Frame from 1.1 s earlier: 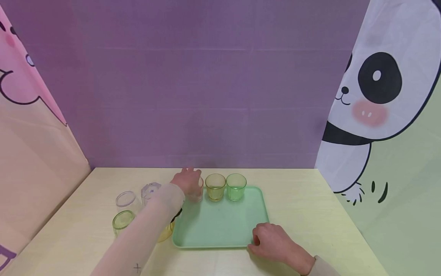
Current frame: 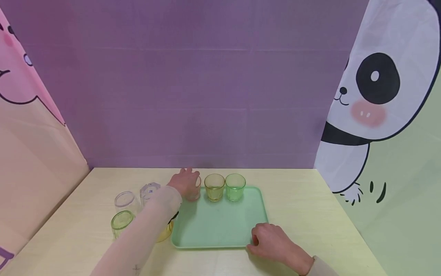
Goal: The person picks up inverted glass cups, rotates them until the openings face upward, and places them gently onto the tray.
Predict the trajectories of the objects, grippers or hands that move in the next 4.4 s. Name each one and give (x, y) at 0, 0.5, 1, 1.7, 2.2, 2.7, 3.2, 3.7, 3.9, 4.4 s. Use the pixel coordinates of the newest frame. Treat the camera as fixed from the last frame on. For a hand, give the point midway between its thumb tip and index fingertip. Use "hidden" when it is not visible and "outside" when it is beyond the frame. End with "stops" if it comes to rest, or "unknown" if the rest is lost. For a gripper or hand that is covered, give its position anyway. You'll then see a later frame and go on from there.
large yellow glass cup: (165, 232) (165, 232) (165, 232) (165, 232) (165, 232) (158, 224) (158, 223) (159, 220) (159, 219) (162, 214)
left hand: (193, 180) (191, 180) (184, 183) (174, 189) (164, 202) (160, 211) (159, 212) (160, 209) (160, 207) (162, 203)

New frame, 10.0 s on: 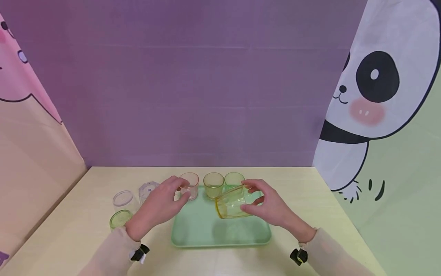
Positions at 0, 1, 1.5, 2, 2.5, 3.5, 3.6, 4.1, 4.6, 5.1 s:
large yellow glass cup: (234, 202) (245, 202) (248, 201) (251, 200) (255, 197) (256, 184) stops
clear faceted glass cup: (147, 192) (147, 192) (147, 192) (155, 200) stops
left hand: (185, 189) (162, 185) (156, 182) (155, 185) (154, 187) stops
right hand: (235, 192) (239, 194) (241, 194) (245, 193) (248, 190) (246, 177) (246, 177) (245, 177) stops

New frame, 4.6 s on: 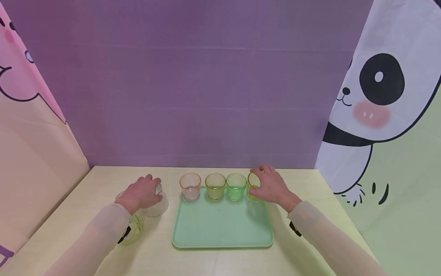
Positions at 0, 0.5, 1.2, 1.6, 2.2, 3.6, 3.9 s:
clear faceted glass cup: (156, 201) (155, 200) (156, 201) (156, 201) (156, 201) (160, 193) (164, 192)

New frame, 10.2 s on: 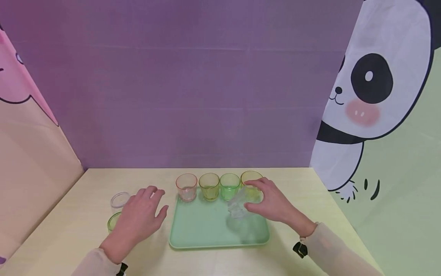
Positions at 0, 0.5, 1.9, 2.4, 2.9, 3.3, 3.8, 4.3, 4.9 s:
clear faceted glass cup: (243, 202) (248, 203) (254, 208) stops
lime green faceted glass cup: (115, 222) (115, 222) hidden hidden (129, 230) (134, 225) (140, 221) (146, 216) (156, 209)
left hand: (159, 199) (146, 203) unknown

